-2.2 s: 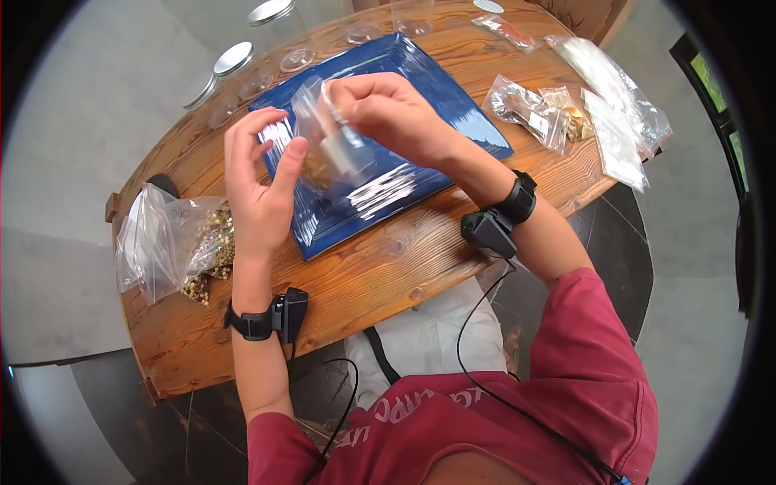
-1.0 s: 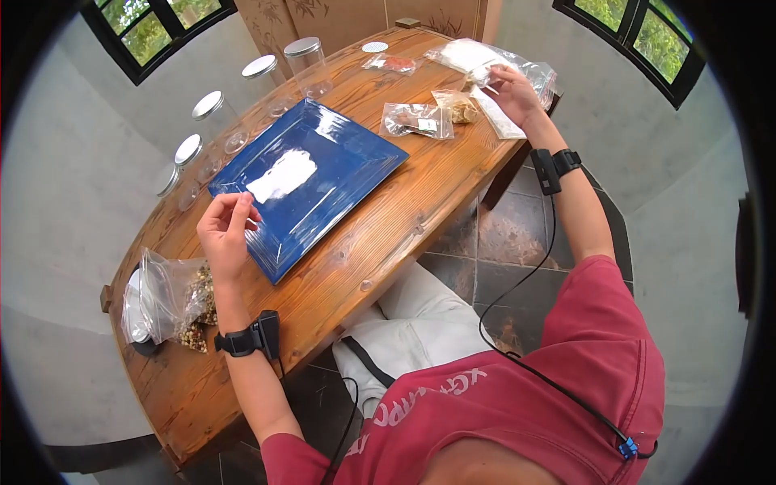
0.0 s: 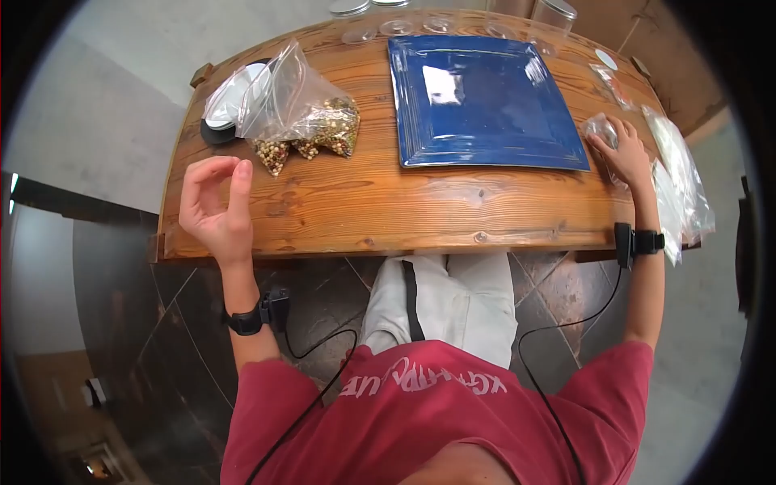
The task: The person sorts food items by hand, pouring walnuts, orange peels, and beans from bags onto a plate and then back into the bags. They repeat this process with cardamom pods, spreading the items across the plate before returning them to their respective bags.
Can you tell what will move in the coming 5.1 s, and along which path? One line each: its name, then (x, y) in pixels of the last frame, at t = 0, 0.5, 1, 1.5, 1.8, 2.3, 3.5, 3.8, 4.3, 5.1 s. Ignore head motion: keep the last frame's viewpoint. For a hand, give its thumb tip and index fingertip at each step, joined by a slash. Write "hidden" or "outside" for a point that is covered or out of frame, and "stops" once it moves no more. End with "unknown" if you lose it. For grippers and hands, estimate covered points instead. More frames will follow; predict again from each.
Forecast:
small clear bag of cardamom pods: (605, 136) (633, 158) stops
crumpled clear plastic bag: (291, 109) (291, 109) (285, 103) (278, 107) (278, 107) (323, 81) (467, 52) (450, 60) (449, 64) (443, 89)
clear zip bag with red seal line: (291, 109) (291, 109) (285, 103) (278, 107) (278, 107) (323, 81) (467, 52) (450, 60) (449, 64) (443, 89)
multicolored beans: (315, 133) (315, 133) (314, 137) (325, 150) (300, 148) (313, 124) (447, 60) (422, 65) (426, 70) (432, 92)
left hand: (244, 161)/(223, 151) (288, 138)/(214, 137) (306, 140)/(255, 110) (322, 145)/(300, 118) (307, 146)/(283, 114) (258, 95)/(317, 89) (433, 56)/(446, 50) (416, 56)/(425, 49) (416, 62)/(414, 48) (432, 70)/(420, 53)
right hand: (596, 138)/(615, 120) (458, 123)/(456, 62) (301, 149)/(322, 58) (279, 153)/(300, 75) (276, 130)/(298, 100) (312, 36)/(309, 34) (494, 24)/(474, 7) (467, 48)/(470, 32) (511, 52)/(472, 45) (471, 117)/(464, 68)

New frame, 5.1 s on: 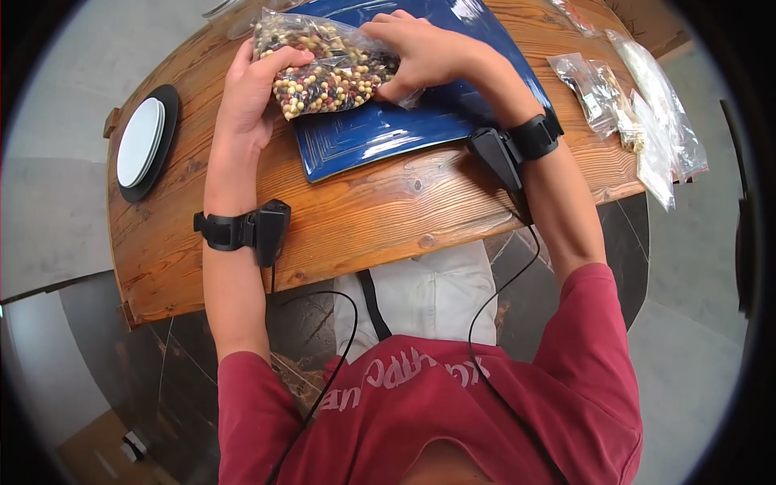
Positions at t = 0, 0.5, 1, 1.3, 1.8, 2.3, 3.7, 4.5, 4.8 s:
crumpled clear plastic bag: (333, 67) (326, 65) (321, 64) (308, 64) (311, 67) (315, 58) (322, 39) (324, 51) (320, 51)
clear zip bag with red seal line: (333, 67) (326, 65) (321, 64) (308, 64) (311, 67) (315, 58) (322, 39) (324, 51) (320, 51)
multicolored beans: (320, 75) (317, 73) (312, 72) (307, 75) (311, 75) (315, 66) (317, 40) (321, 59) (317, 59)
left hand: (306, 51)/(294, 32) (300, 49)/(286, 34) (297, 45)/(279, 29) (301, 42)/(283, 28) (306, 48)/(294, 30) (324, 117)/(290, 30) (331, 26)/(312, 1) (284, 13)/(269, 12) (272, 13)/(263, 15)
right hand: (383, 85)/(362, 28) (366, 86)/(352, 37) (365, 109)/(346, 13) (346, 114)/(318, 1) (326, 93)/(301, 14) (323, 75)/(315, 21) (328, 75)/(326, 12) (353, 101)/(345, 9) (343, 97)/(342, 14)

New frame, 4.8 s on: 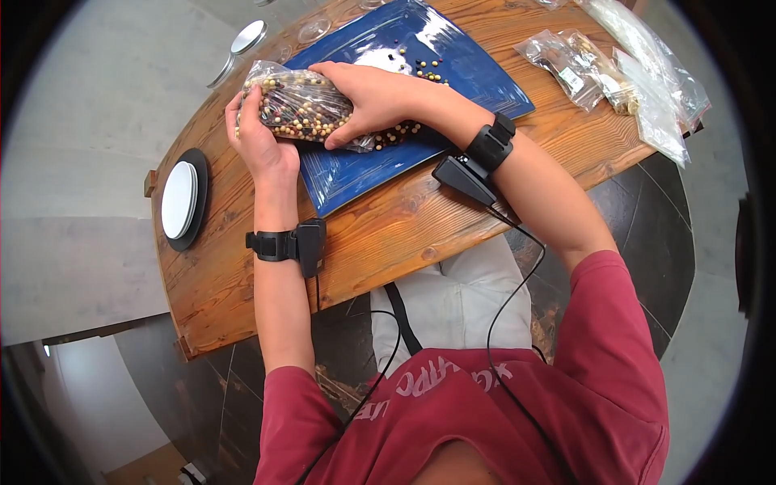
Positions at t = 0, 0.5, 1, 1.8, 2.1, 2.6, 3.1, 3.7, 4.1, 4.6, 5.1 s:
crumpled clear plastic bag: (303, 107) (302, 109) (300, 108) (298, 99) (300, 102) (298, 101) (301, 105) (301, 101) (297, 98) (295, 95) (297, 87)
clear zip bag with red seal line: (303, 107) (302, 109) (300, 108) (298, 99) (300, 102) (298, 101) (301, 105) (301, 101) (297, 98) (295, 95) (297, 87)
multicolored beans: (303, 114) (305, 116) (310, 120) (319, 116) (324, 120) (335, 127) (337, 131) (352, 129) (356, 131) (360, 131) (366, 131)
left hand: (253, 86)/(248, 87) (255, 90)/(252, 90) (259, 104)/(240, 96) (266, 104)/(238, 90) (261, 99)/(240, 101) (259, 89)/(240, 73) (273, 83)/(264, 64) (265, 78)/(251, 68) (255, 72)/(233, 72) (243, 70)/(225, 71) (250, 52)/(232, 53)

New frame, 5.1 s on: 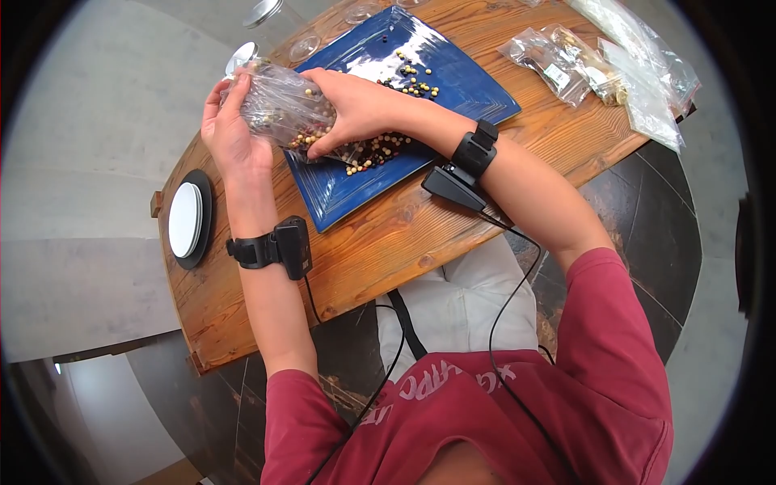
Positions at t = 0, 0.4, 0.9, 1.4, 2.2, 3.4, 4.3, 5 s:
crumpled clear plastic bag: (289, 108) (289, 107) (289, 103) (290, 96) (289, 96) (289, 99) (295, 95) (298, 94)
clear zip bag with red seal line: (289, 108) (289, 107) (289, 103) (290, 96) (289, 96) (289, 99) (295, 95) (298, 94)
left hand: (242, 78)/(225, 79) (242, 76)/(225, 77) (243, 74)/(228, 74) (266, 60)/(245, 55) (249, 107)/(248, 101) (227, 93)/(230, 94) (243, 98)/(232, 95) (240, 90)/(224, 90)
right hand: (316, 151)/(303, 79) (317, 146)/(304, 80) (320, 140)/(315, 84) (290, 127)/(300, 78) (288, 122)/(293, 62) (298, 87)/(308, 79) (306, 83)/(319, 68) (297, 86)/(307, 63)

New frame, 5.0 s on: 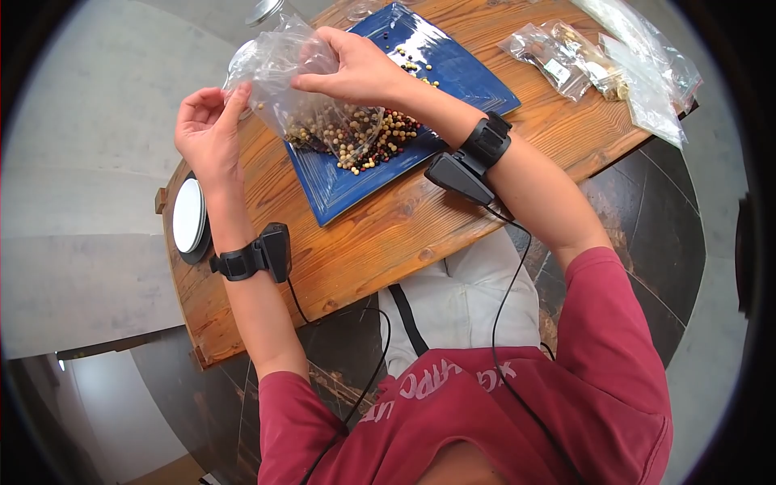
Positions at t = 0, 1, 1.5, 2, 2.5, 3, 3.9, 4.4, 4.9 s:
crumpled clear plastic bag: (298, 90) (300, 85) (301, 84) (301, 91) (296, 88) (290, 85) (291, 68) (283, 59) (273, 50)
clear zip bag with red seal line: (298, 90) (300, 85) (300, 85) (300, 92) (296, 88) (291, 86) (291, 72) (283, 63) (272, 52)
left hand: (241, 86)/(226, 87) (253, 89)/(244, 78) (264, 83)/(266, 70) (262, 84)/(251, 71) (257, 83)/(234, 74) (254, 80)/(245, 62) (318, 82)/(293, 57) (281, 59)/(284, 48) (268, 46)/(273, 34)
right hand: (297, 82)/(307, 60) (303, 70)/(299, 43) (300, 69)/(299, 46) (297, 70)/(293, 49) (304, 49)/(304, 34) (295, 70)/(291, 60) (301, 44)/(298, 43) (305, 24)/(304, 22) (325, 18)/(315, 27)

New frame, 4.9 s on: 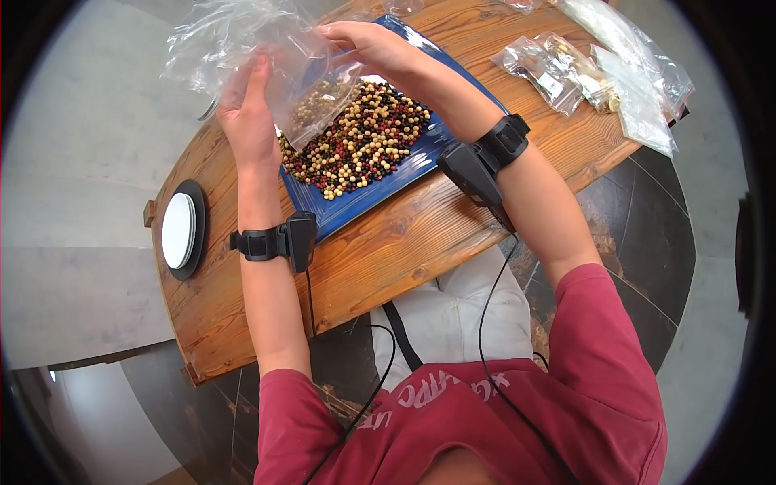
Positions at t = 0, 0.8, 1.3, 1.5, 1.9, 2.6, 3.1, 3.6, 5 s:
crumpled clear plastic bag: (264, 63) (266, 65) (281, 53) (296, 27) (588, 1) (622, 55) stops
clear zip bag with red seal line: (264, 67) (263, 73) (265, 70) (260, 65) (224, 159) (271, 246) (248, 259) (241, 244) (241, 244)
multicolored beans: (355, 136) (355, 136) (355, 136) (355, 136) (355, 136) (355, 136) (355, 136) (343, 135) (342, 118)
left hand: (260, 60)/(265, 47) (263, 64)/(272, 59) (250, 71)/(257, 69) (243, 68)/(254, 60) (201, 156)/(203, 134) (228, 241)/(237, 188) (218, 254)/(224, 223) (238, 233)/(207, 206) (281, 199)/(248, 168)
right hand: (318, 31)/(307, 39) (303, 61)/(313, 50) (321, 34)/(315, 27) (330, 24)/(324, 18) (610, 14)/(610, 11) (283, 186)/(281, 168) (250, 174)/(257, 165) (284, 188)/(262, 144) (294, 201)/(282, 148)

